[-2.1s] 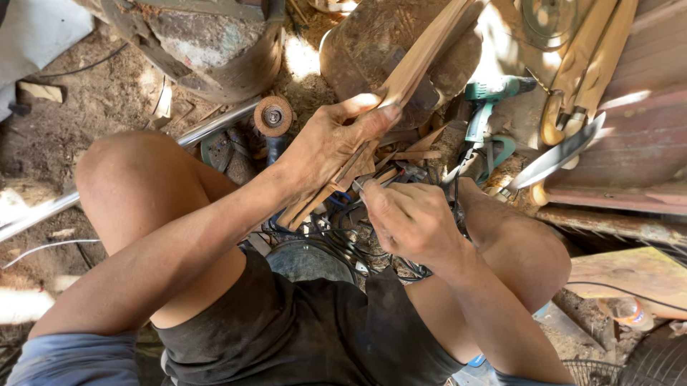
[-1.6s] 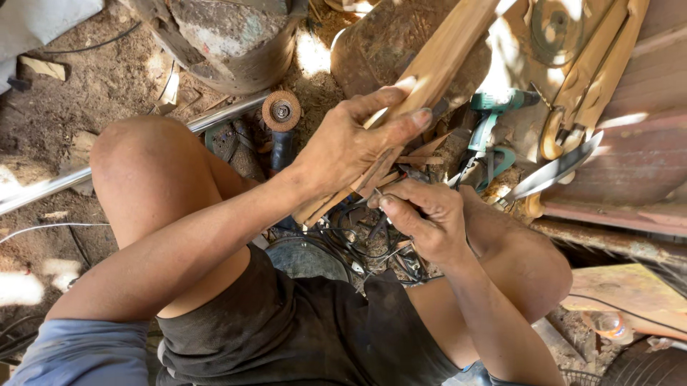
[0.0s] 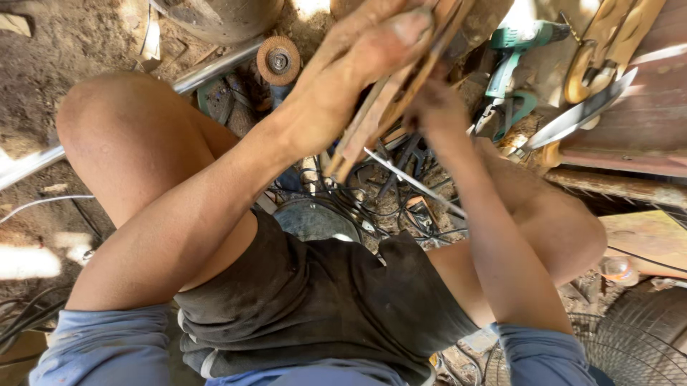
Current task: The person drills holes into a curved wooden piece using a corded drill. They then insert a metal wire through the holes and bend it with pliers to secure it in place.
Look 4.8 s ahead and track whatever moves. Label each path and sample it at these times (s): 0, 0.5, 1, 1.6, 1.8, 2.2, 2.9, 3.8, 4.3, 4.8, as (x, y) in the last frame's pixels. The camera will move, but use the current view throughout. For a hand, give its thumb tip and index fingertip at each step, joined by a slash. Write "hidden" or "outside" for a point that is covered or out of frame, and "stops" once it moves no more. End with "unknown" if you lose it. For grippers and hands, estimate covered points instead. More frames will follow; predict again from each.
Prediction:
curved wooden sheath: (413, 48) outside outside outside outside outside outside outside (166, 26) outside
bent metal wire: (419, 186) (583, 163) outside outside outside (587, 2) (540, 16) (344, 128) (345, 131) (406, 130)
blue-handled pliers: hidden hidden (412, 114) (486, 113) (487, 99) (486, 97) (438, 101) (323, 176) (310, 190) (310, 190)
left hand: (415, 73)/(434, 4) (439, 72)/(421, 83) (410, 1)/outside (432, 2)/outside (429, 2)/outside (433, 9)/outside (419, 29)/(419, 40) (234, 86)/(219, 50) (243, 128)/(234, 118) outside
right hand: (417, 98)/(406, 97) (341, 159)/(345, 143) (384, 124)/(410, 110) (441, 128)/(466, 113) (451, 119)/(477, 115) (449, 117)/(475, 114) (416, 124)/(433, 118) (329, 179)/(338, 172) (353, 153)/(344, 153) (417, 111)/(413, 107)

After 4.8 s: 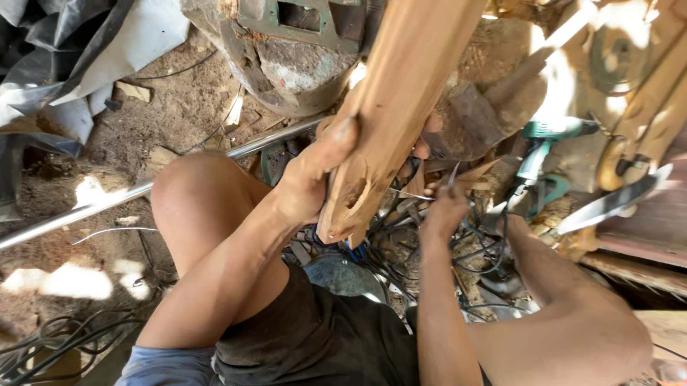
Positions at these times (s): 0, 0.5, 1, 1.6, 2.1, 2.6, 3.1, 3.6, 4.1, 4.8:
curved wooden sheath: (408, 75) (440, 127) (450, 137) (461, 131) (453, 143) (457, 147) (460, 144) (459, 159) (403, 167) (254, 82)
bent metal wire: (435, 196) (407, 223) (403, 214) (407, 314) (410, 244) (410, 246) (383, 309) (419, 293) (460, 275) (435, 164)
left hand: (346, 131)/(408, 80) (389, 143)/(435, 144) (399, 146)/(443, 162) (412, 169)/(440, 139) (414, 171)/(435, 141) (420, 183)/(436, 156) (420, 188)/(433, 154) (445, 214)/(441, 142) (422, 191)/(428, 167) (412, 168)/(412, 158)
right hand: (445, 180)/(442, 176) (402, 219)/(411, 224) (408, 221)/(412, 218) (409, 240)/(404, 243) (415, 247)/(412, 245) (413, 250)/(413, 251) (424, 250)/(419, 271) (414, 257)/(418, 246) (377, 208)/(379, 204) (372, 235)/(374, 230)

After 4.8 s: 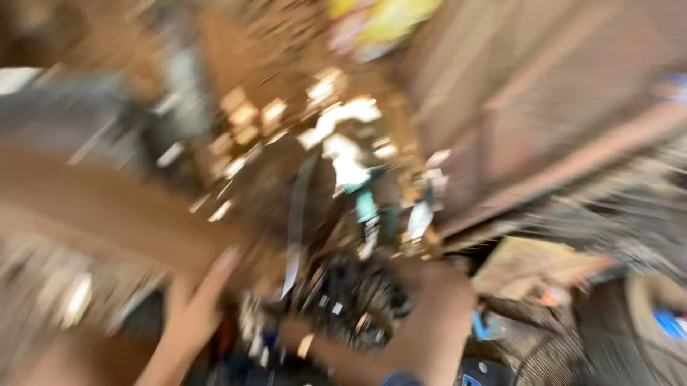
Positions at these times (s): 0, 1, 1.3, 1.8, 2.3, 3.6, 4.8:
curved wooden sheath: (97, 214) (116, 158) (122, 165) (169, 171) (178, 175) (120, 199) (195, 198)
bent metal wire: (296, 220) (286, 172) (286, 175) (303, 182) (304, 186) (306, 192) (295, 260)
blue-handled pliers: hidden (287, 247) (292, 261) (286, 237) (275, 246) (269, 251) (291, 283)
left hand: (277, 230)/(278, 223) (215, 190)/(195, 151) (218, 188)/(197, 150) (251, 200)/(241, 187) (266, 209)/(231, 178) (265, 232)/(229, 183) (200, 207)/(203, 201)
right hand: (295, 306)/(295, 300) (319, 254)/(300, 248) (313, 267)/(294, 260) (309, 255)/(311, 211) (293, 262)/(299, 220) (280, 269)/(289, 225) (293, 295)/(302, 282)

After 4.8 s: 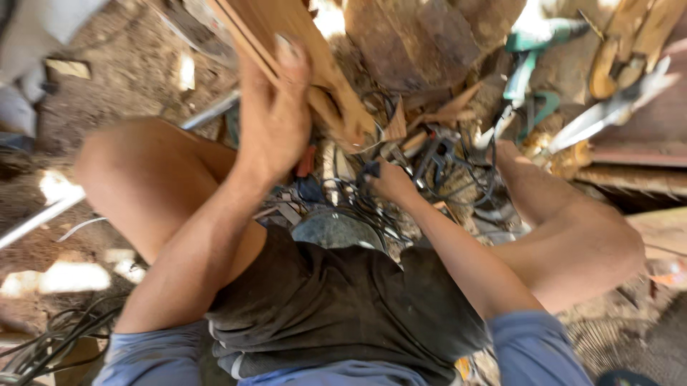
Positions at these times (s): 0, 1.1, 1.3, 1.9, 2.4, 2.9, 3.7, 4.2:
curved wooden sheath: (279, 32) outside (300, 13) (407, 50) (399, 58) (418, 35) (424, 32) (435, 54)
bent metal wire: (376, 139) (373, 116) (372, 109) (388, 131) (388, 127) (378, 214) (373, 236) (369, 220)
blue-handled pliers: (370, 172) (340, 208) stops
left hand: (285, 50)/(290, 40) (206, 7)/outside (233, 22)/(333, 7) (339, 74)/(394, 47) (347, 73)/(399, 48) (363, 103)/(388, 47) (363, 94)/(383, 42) (373, 109)/(397, 63)
right hand: (364, 177)/(376, 165) (373, 156)/(371, 138) (383, 124)/(388, 120) (392, 141)/(401, 133) (392, 139)/(400, 133) (400, 145)/(390, 150) (413, 152)/(388, 178) (404, 168)/(418, 194)

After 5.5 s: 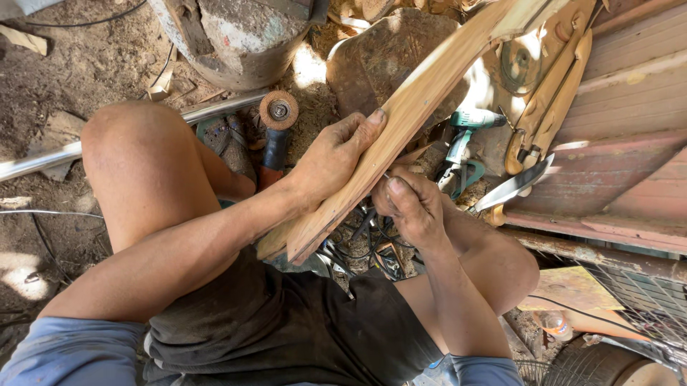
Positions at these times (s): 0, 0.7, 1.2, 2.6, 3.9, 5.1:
curved wooden sheath: (419, 96) (270, 59) (270, 56) (280, 66) (315, 85) (354, 91)
bent metal wire: (388, 178) (416, 101) (401, 71) (435, 80) hidden (380, 134)
blue-handled pliers: (330, 228) (330, 228) (321, 196) (422, 136) (363, 188) hidden
left hand: (379, 116)/(381, 143) (339, 76)/(341, 67) (313, 60)/(334, 62) (337, 81)/(352, 76) (337, 89)/(322, 65) (327, 54)/(380, 79)
right hand: (397, 184)/(399, 207) (355, 193)/(363, 188) (313, 218)/(327, 198) (385, 178)/(396, 164) (330, 206)/(337, 217) (361, 151)/(355, 149)

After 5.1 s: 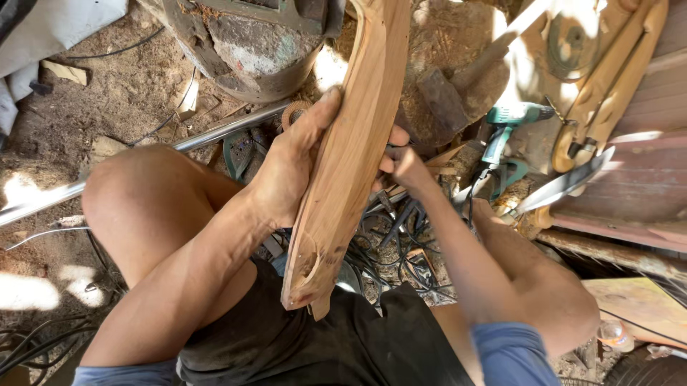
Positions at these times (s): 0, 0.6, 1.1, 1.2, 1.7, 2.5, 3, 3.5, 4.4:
curved wooden sheath: (360, 129) (399, 185) (400, 202) (399, 202) (393, 204) (393, 212) (401, 215) (393, 217) (399, 229)
bent metal wire: (406, 145) (466, 156) (469, 161) (466, 161) (461, 162) (432, 241) (445, 247) (450, 185) (444, 187)
left hand: (326, 92)/(391, 111) (390, 150)/(432, 151) (402, 174)/(429, 150) (402, 175)/(426, 147) (398, 170)/(424, 156) (413, 206)/(414, 145) (413, 206)/(428, 152) (409, 202)/(428, 159) (418, 215)/(435, 167)
right hand: (386, 163)/(379, 161) (473, 169)/(463, 164) (475, 175)/(469, 173) (472, 175)/(468, 173) (463, 174)/(462, 171) (456, 175)/(446, 183) (472, 203)/(455, 210) (464, 201)/(460, 196) (468, 203)/(462, 195)

